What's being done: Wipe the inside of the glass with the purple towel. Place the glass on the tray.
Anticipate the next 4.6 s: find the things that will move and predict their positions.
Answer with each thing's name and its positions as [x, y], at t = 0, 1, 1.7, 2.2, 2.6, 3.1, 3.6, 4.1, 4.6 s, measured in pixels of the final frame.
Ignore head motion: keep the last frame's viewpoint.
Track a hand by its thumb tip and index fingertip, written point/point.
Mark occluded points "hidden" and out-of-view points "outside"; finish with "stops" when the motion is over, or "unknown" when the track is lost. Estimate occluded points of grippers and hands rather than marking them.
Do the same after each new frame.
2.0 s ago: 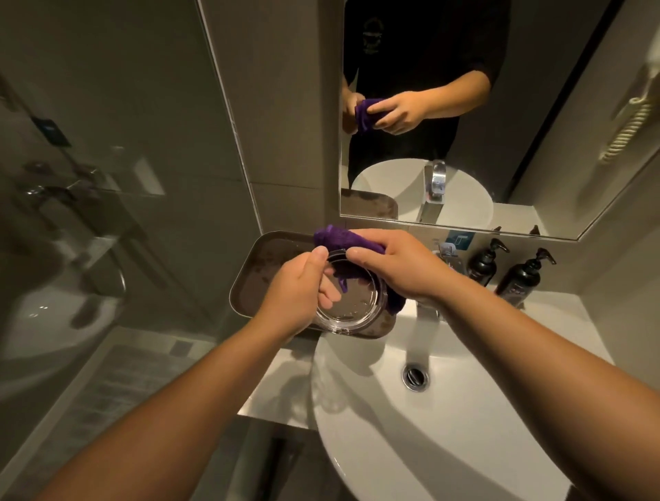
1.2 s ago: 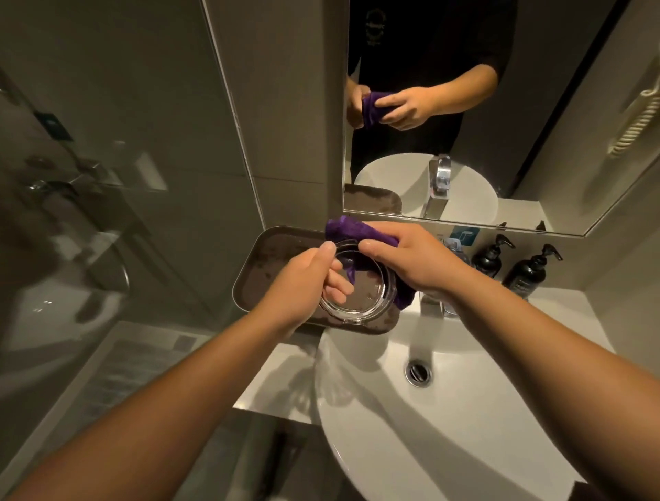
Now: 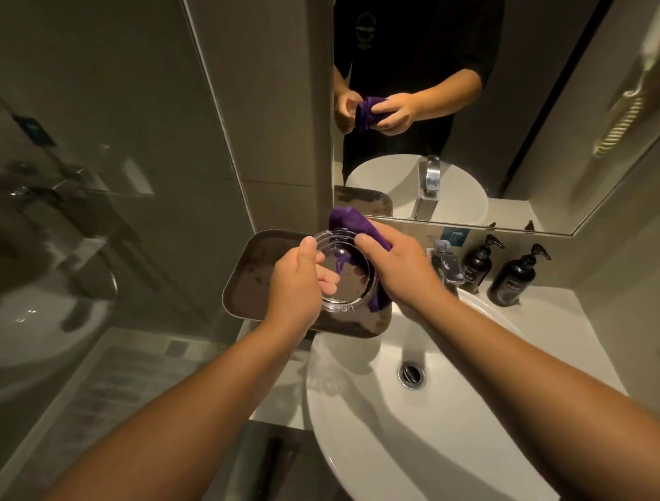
clear round glass dish: [338, 271] [283, 327] [251, 374] [249, 374] [249, 375] [249, 388] stops
purple towel: [361, 229] [329, 316] [267, 343] [266, 347] [266, 343] [287, 363] [370, 411] outside outside
left hand: [303, 236]/[325, 258] [253, 316]/[270, 332] [225, 363]/[226, 380] [226, 365]/[223, 370] [230, 367]/[217, 370] [258, 358]/[261, 334] [330, 388]/[342, 374] outside outside
right hand: [358, 232]/[343, 224] [305, 313]/[314, 313] [273, 352]/[274, 348] [272, 359]/[275, 345] [262, 349]/[270, 340] [266, 364]/[270, 351] [393, 383]/[380, 421] outside outside

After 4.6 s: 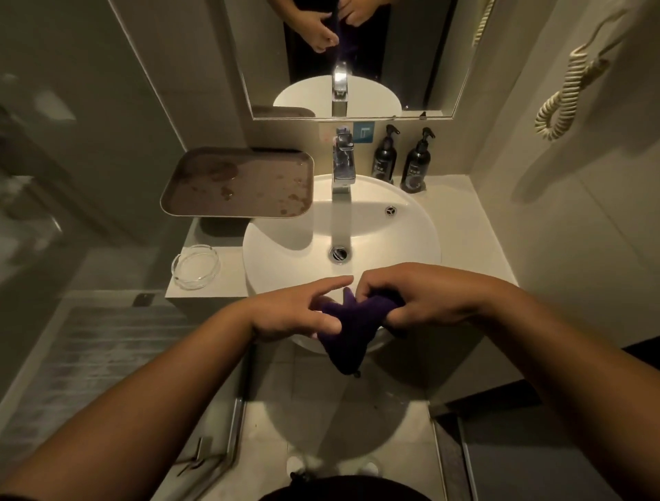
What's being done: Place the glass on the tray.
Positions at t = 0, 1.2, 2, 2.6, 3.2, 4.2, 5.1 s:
clear round glass dish: [196, 267] [196, 267] [196, 267] [196, 267] [196, 267] [196, 267] [182, 251]
purple towel: [356, 329] [367, 340] [350, 356] [345, 335] [336, 329] [346, 333] [346, 333]
left hand: [347, 329]/[355, 286] [327, 334]/[336, 328] [308, 324]/[315, 321] [331, 322]/[326, 296] [316, 343]/[310, 307] [190, 288]/[157, 262] [187, 272]/[156, 241]
right hand: [381, 320]/[357, 311] [381, 327]/[360, 313] [378, 323]/[377, 316] [344, 325]/[352, 307] [338, 339]/[345, 312] [195, 285]/[198, 247] [193, 273]/[184, 235]

